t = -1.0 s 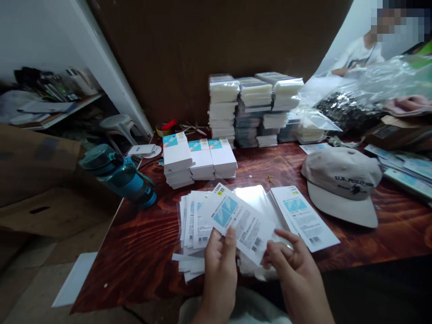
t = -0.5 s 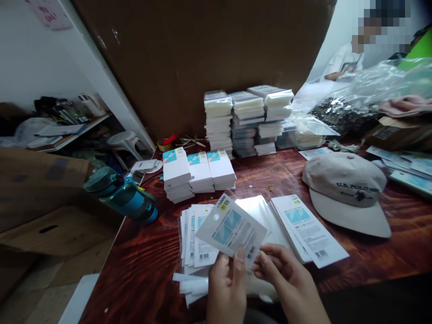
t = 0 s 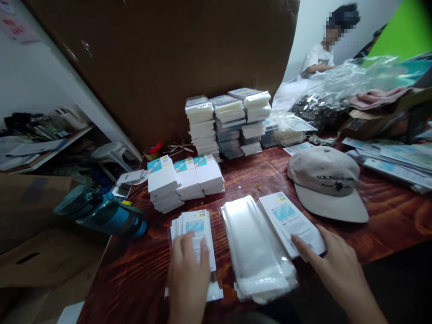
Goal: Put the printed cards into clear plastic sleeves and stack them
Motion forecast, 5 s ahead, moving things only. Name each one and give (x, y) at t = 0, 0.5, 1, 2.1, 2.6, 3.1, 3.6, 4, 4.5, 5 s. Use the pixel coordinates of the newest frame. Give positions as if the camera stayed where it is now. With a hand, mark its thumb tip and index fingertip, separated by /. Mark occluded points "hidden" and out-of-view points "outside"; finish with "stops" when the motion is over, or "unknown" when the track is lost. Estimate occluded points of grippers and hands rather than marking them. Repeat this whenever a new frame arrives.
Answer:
white and blue printed card: (292, 222) (298, 220) (292, 287) (237, 244) (221, 244) (207, 243) (194, 242) stops
white and blue printed card: hidden hidden (286, 221) (286, 221) (286, 221) (286, 221) (286, 221) (291, 221) (309, 225) (278, 280)
clear plastic sleeve: (255, 245) (255, 241) (225, 232) (234, 243) (219, 243) (206, 242) (194, 242) stops
clear plastic sleeve: hidden hidden (248, 222) (248, 222) (248, 222) (248, 222) (248, 222) (248, 222) (268, 234) (220, 221)
left hand: (205, 239)/(198, 235) (236, 234)/(233, 235) (223, 230)/(222, 231) unknown

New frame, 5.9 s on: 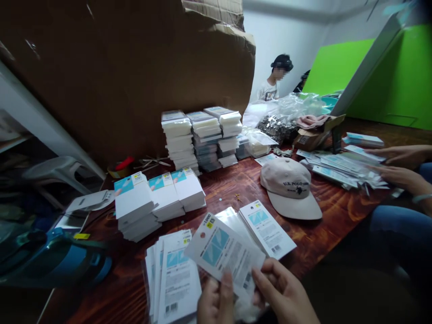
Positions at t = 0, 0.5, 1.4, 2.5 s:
white and blue printed card: (225, 257) (174, 254) (179, 268) (179, 268)
white and blue printed card: (267, 229) (267, 229) (284, 256) (287, 314)
clear plastic sleeve: (225, 257) (174, 254) (179, 268) (179, 268)
clear plastic sleeve: (233, 223) (233, 223) (249, 241) (231, 249)
left hand: (224, 266)/(226, 264) (174, 279)/(168, 270) (219, 259)/(219, 263) (219, 260)/(217, 243)
right hand: (254, 268)/(255, 278) (275, 242)/(284, 230) (303, 253)/(296, 240) (296, 289)/(283, 279)

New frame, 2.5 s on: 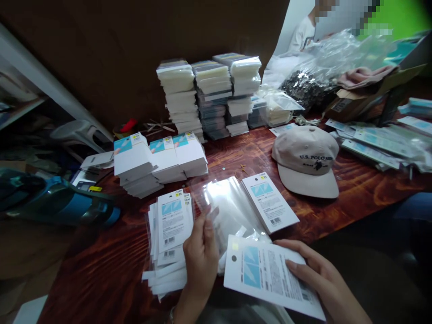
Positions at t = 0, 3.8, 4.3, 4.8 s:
white and blue printed card: (271, 275) (184, 232) (173, 221) (173, 221)
clear plastic sleeve: (216, 216) (184, 236) (173, 222) (173, 222)
clear plastic sleeve: hidden hidden (155, 295) (165, 240)
right hand: (286, 258)/(274, 247) (178, 244)/(191, 225) outside (184, 254)/(192, 237)

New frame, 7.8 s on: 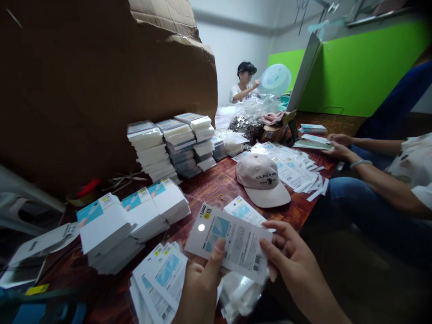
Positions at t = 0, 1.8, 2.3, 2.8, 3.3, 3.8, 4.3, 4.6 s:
white and blue printed card: (229, 243) (159, 270) stops
white and blue printed card: (244, 212) (244, 212) (244, 212) (244, 212) (255, 215) (255, 259) (246, 246) (231, 248)
clear plastic sleeve: (229, 243) (159, 270) stops
clear plastic sleeve: (238, 290) (238, 290) (238, 290) (238, 290) (231, 239) (207, 219) (212, 223) (218, 238)
right hand: (263, 238)/(264, 229) (193, 286)/(188, 290) (256, 220)/(266, 210) (256, 221)/(261, 215) (266, 219)/(267, 213) (259, 234)/(255, 242) (265, 240)/(260, 233) (254, 258)/(256, 269)

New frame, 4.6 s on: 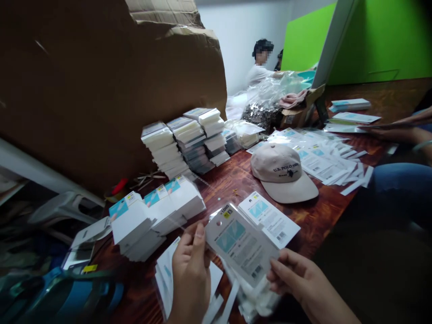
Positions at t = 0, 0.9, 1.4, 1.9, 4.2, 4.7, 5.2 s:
white and blue printed card: (242, 248) (182, 282) (183, 280) (183, 280) hidden hidden hidden
white and blue printed card: (269, 220) (269, 220) (285, 210) (296, 249) (175, 278) stops
clear plastic sleeve: (226, 238) (182, 282) (183, 280) (183, 280) hidden hidden hidden
clear plastic sleeve: hidden (244, 250) (244, 250) (232, 241) (175, 278) stops
clear plastic sleeve: hidden hidden hidden hidden (235, 229) (235, 229) (197, 259)
left hand: (205, 227)/(205, 223) (174, 285)/(149, 280) (231, 244)/(226, 257) (225, 250)/(222, 244) unknown
right hand: (270, 258)/(273, 269) (276, 224)/(286, 213) (294, 222)/(297, 213) (304, 237)/(295, 233) (226, 152)/(229, 146) (264, 194)/(238, 202) (275, 223)/(276, 209)

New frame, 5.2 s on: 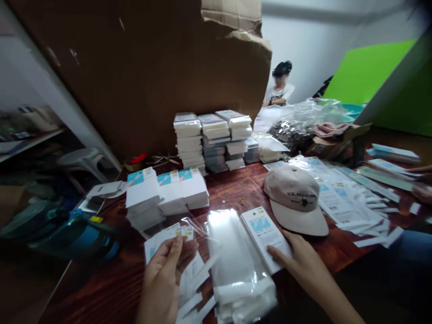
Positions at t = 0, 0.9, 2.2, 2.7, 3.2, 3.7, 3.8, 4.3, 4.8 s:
white and blue printed card: (267, 237) (252, 276) (235, 282) (216, 266) (173, 268) stops
white and blue printed card: hidden (264, 244) (264, 244) (264, 244) (264, 244) (272, 237) (276, 237) (280, 237) (283, 241)
clear plastic sleeve: (196, 248) (179, 267) (187, 270) (214, 267) (172, 270) stops
left hand: (186, 240)/(182, 242) (189, 260)/(186, 259) (194, 266)/(196, 272) (218, 288)/(218, 269) (159, 271)/(156, 291) (220, 252)/(210, 265) (221, 251)/(213, 266) (219, 256)/(214, 261) (215, 256)/(216, 245)
right hand: (273, 244)/(278, 231) (287, 308)/(265, 308) (264, 307)/outside (242, 298)/outside (232, 293)/(224, 276) (284, 256)/(295, 244) (288, 256)/(295, 244) (296, 260)/(301, 248) (302, 263)/(303, 254)

